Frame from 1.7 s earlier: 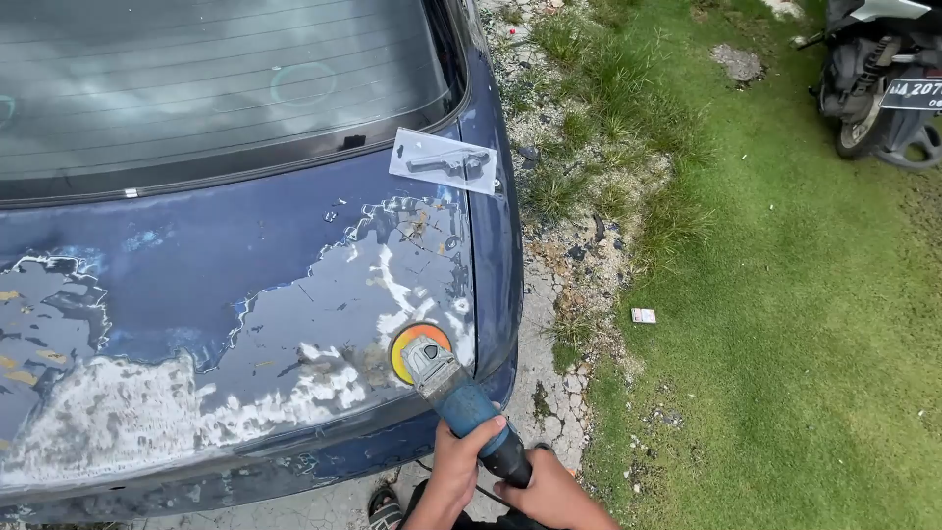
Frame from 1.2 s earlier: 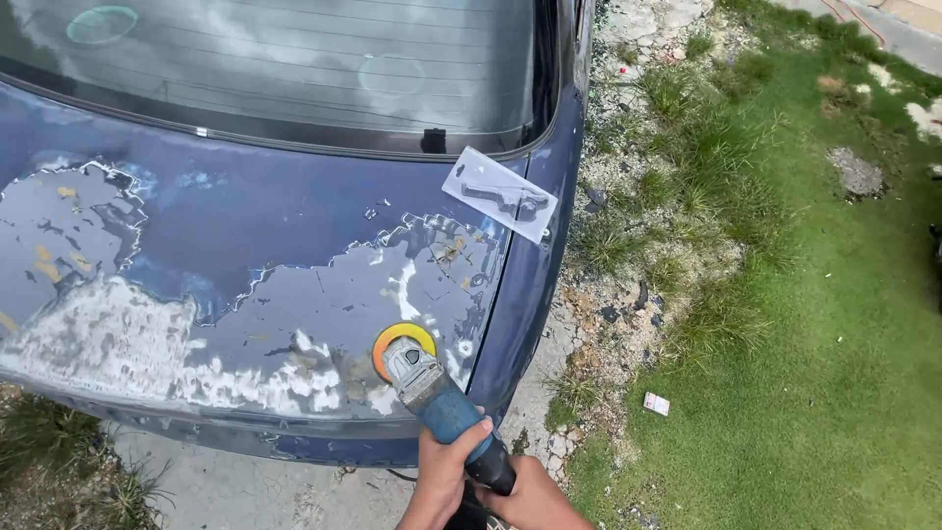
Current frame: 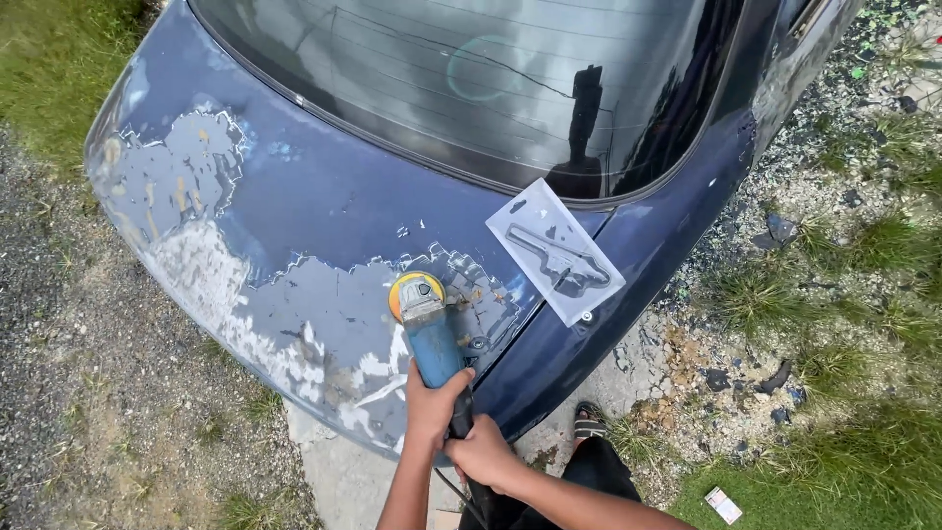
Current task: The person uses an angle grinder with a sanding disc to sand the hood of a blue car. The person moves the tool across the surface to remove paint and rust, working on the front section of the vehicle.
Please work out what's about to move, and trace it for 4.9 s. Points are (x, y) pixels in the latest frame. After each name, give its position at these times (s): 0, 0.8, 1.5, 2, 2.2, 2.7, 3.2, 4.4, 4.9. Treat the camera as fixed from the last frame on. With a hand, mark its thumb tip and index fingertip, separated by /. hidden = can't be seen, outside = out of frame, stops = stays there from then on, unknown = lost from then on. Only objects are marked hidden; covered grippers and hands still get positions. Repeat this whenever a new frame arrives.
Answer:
blue angle grinder with yellow sanding disc: (434, 350) (436, 365) (446, 381) (453, 389) (458, 392) (463, 403) (465, 417) (440, 379) (437, 389)
left hand: (469, 370)/(438, 356) (474, 387)/(441, 370) (489, 403)/(457, 391) (497, 409)/(463, 397) (502, 413)/(469, 402) (510, 422)/(474, 411) (509, 434)/(476, 425) (481, 400)/(452, 385) (477, 414)/(450, 399)
right hand: (442, 446)/(449, 456) (443, 463)/(450, 469) (466, 483)/(468, 489) (477, 493)/(488, 505) (480, 496)/(490, 508) (489, 502)/(500, 487) (487, 514)/(496, 520) (458, 481)/(465, 492) (450, 496)/(454, 504)

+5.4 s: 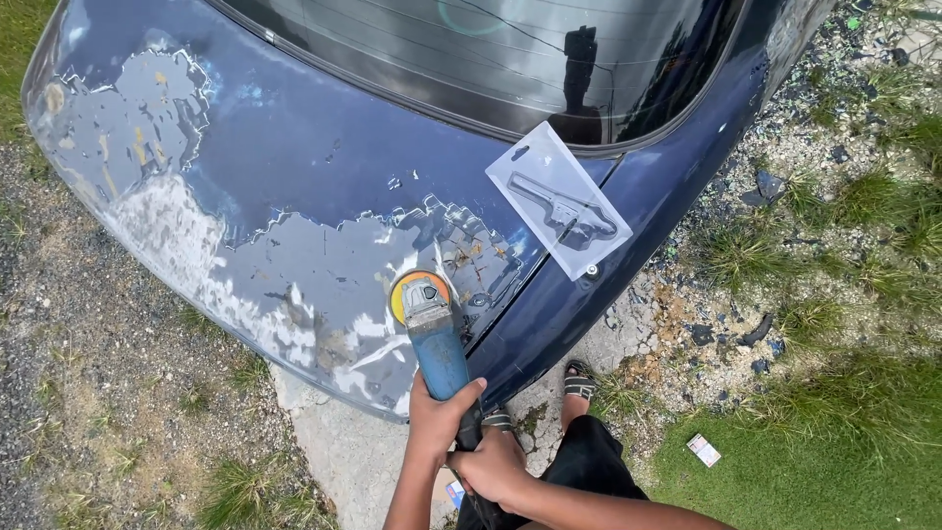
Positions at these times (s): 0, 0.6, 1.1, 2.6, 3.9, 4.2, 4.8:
blue angle grinder with yellow sanding disc: (440, 356) (436, 364) (434, 367) (447, 353) (434, 318) (435, 303) (439, 288)
left hand: (482, 381)/(451, 365) (477, 393)/(448, 372) (477, 395)/(445, 380) (491, 368)/(457, 359) (467, 348)/(432, 324) (472, 331)/(435, 312) (477, 312)/(435, 288)
right hand: (452, 460)/(462, 479) (434, 467)/(447, 487) (437, 473)/(449, 490) (461, 453)/(463, 439) (430, 423)/(437, 427) (436, 404)/(442, 407) (443, 387)/(447, 387)

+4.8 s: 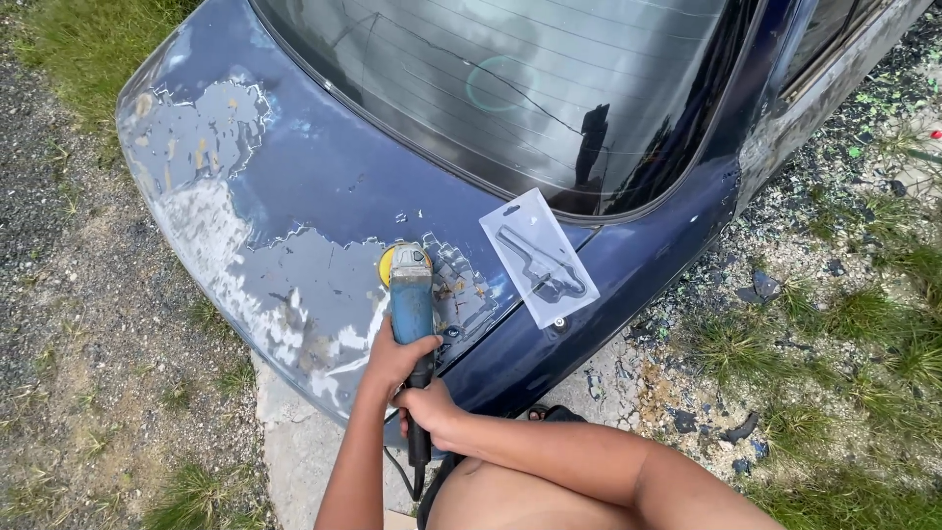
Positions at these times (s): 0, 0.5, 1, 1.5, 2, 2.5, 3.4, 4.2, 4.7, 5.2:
blue angle grinder with yellow sanding disc: (412, 314) (414, 325) (413, 344) (416, 357) (417, 357) (419, 362) (425, 341) (435, 338) stops
left hand: (439, 340)/(410, 315) (443, 351)/(415, 331) (443, 370)/(414, 350) (446, 382)/(416, 362) (450, 380)/(419, 361) (453, 383)/(423, 368) (457, 363)/(425, 349) (467, 362)/(436, 345) stops
right hand: (397, 404)/(400, 404) (400, 417)/(405, 419) (404, 440)/(407, 441) (408, 454)/(413, 457) (411, 456)/(417, 458) (420, 464)/(422, 470) (414, 436)/(418, 439) stops

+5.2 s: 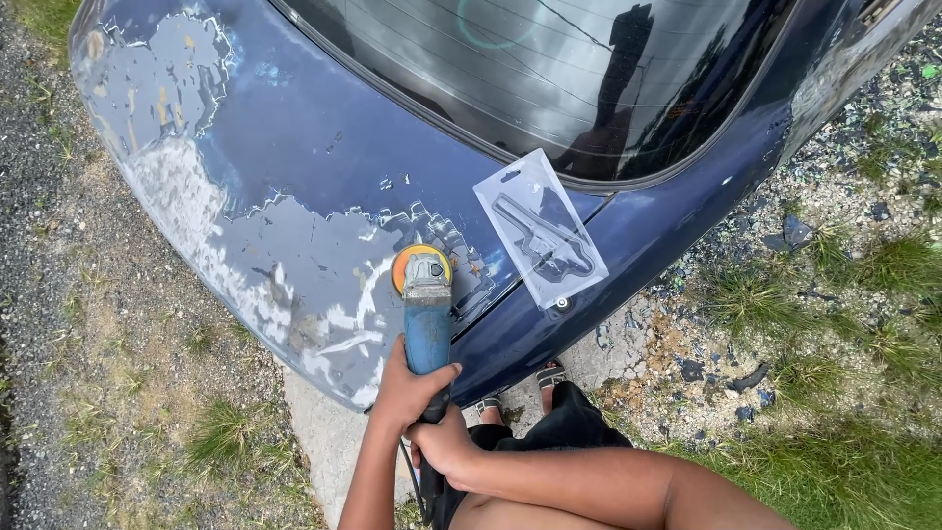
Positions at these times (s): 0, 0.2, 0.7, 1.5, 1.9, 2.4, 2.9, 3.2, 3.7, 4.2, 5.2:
blue angle grinder with yellow sanding disc: (427, 334) (411, 334) (411, 338) (404, 334) (418, 324) (425, 313) (421, 310) (425, 311) (428, 313) (434, 318) (436, 320)
left hand: (458, 366)/(429, 339) (443, 364)/(412, 341) (442, 369)/(413, 345) (438, 363)/(407, 348) (453, 354)/(419, 333) (457, 343)/(424, 320) (454, 341)/(423, 320) (457, 342)/(425, 319) (460, 344)/(429, 320) (464, 351)/(435, 324) (467, 353)/(438, 327)
right hand: (410, 432)/(413, 440) (399, 436)/(405, 444) (397, 438)/(403, 448) (399, 434)/(404, 442) (408, 424)/(410, 430) (409, 413)/(414, 420) (407, 408)/(412, 414) (410, 411)/(413, 417) (411, 411)/(410, 415) (411, 414)/(413, 419) (417, 418)/(420, 428)

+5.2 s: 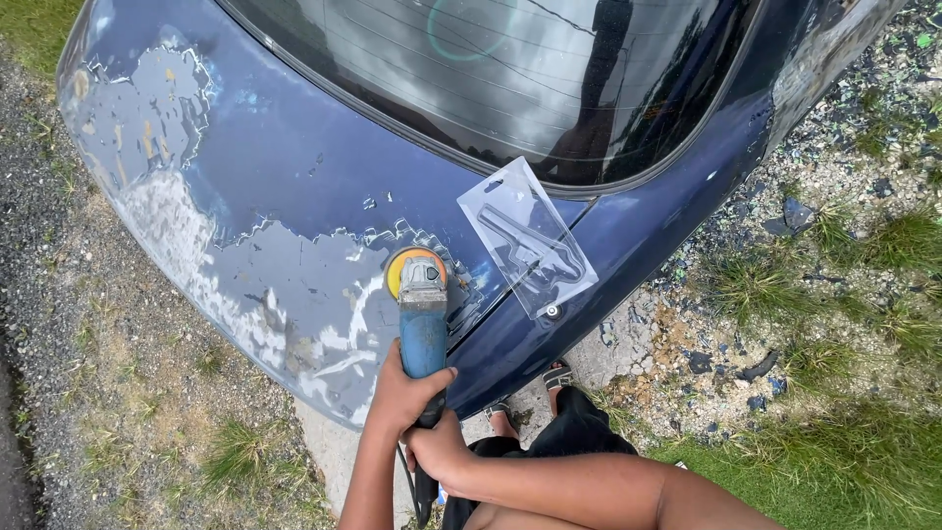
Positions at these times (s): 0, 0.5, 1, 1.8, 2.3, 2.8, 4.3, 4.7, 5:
blue angle grinder with yellow sanding disc: (422, 339) (417, 344) (407, 352) (401, 349) (400, 343) (401, 326) (407, 333) (400, 331) (399, 331)
left hand: (453, 370)/(425, 345) (449, 376)/(419, 350) (440, 381)/(410, 362) (428, 378)/(405, 357) (414, 368)/(405, 345) (422, 342)/(413, 329) (426, 352)/(417, 333) stops
right hand: (409, 438)/(412, 448) (407, 444)/(409, 452) (405, 451)/(408, 462) (393, 445)/(396, 453) (384, 440)/(383, 437) (387, 426)/(388, 437) (376, 431)/(380, 444) (375, 430)/(378, 447) (374, 428)/(375, 439)

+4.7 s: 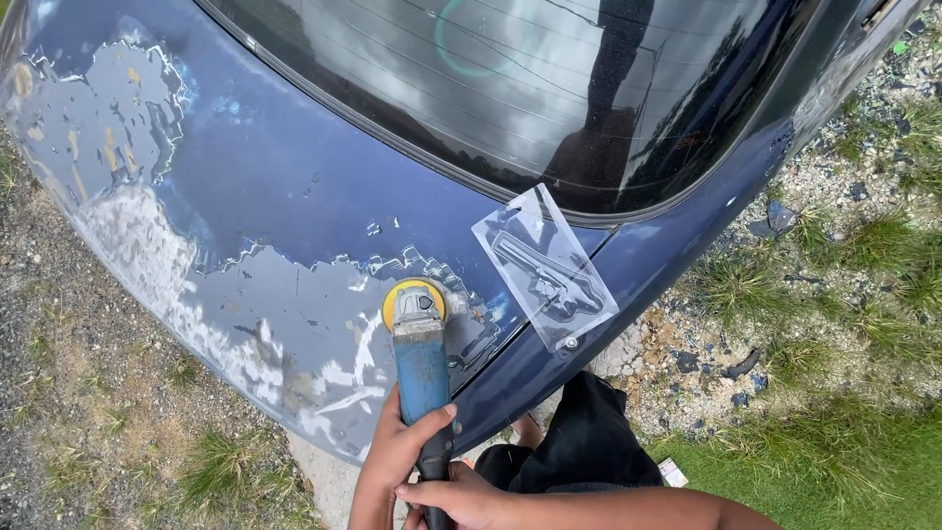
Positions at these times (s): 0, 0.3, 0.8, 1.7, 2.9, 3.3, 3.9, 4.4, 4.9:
blue angle grinder with yellow sanding disc: (421, 378) (419, 377) (400, 406) (416, 394) (425, 393) (412, 401) (396, 417) (398, 436) (404, 444)
left hand: (453, 407)/(435, 379) (450, 406)/(432, 380) (430, 436)/(409, 411) (449, 427)/(427, 397) (460, 425)/(435, 395) (444, 440)/(422, 402) (410, 465)/(403, 421) (410, 489)/(408, 441) (418, 497)/(410, 458)
right hand: (399, 486)/(404, 506) (398, 484)/(398, 495) (389, 517)/(398, 509) (397, 492)/(405, 512) (407, 491)/(414, 506) (387, 492)/(389, 504) (335, 489)/(337, 520) (331, 500)/outside (336, 518)/outside

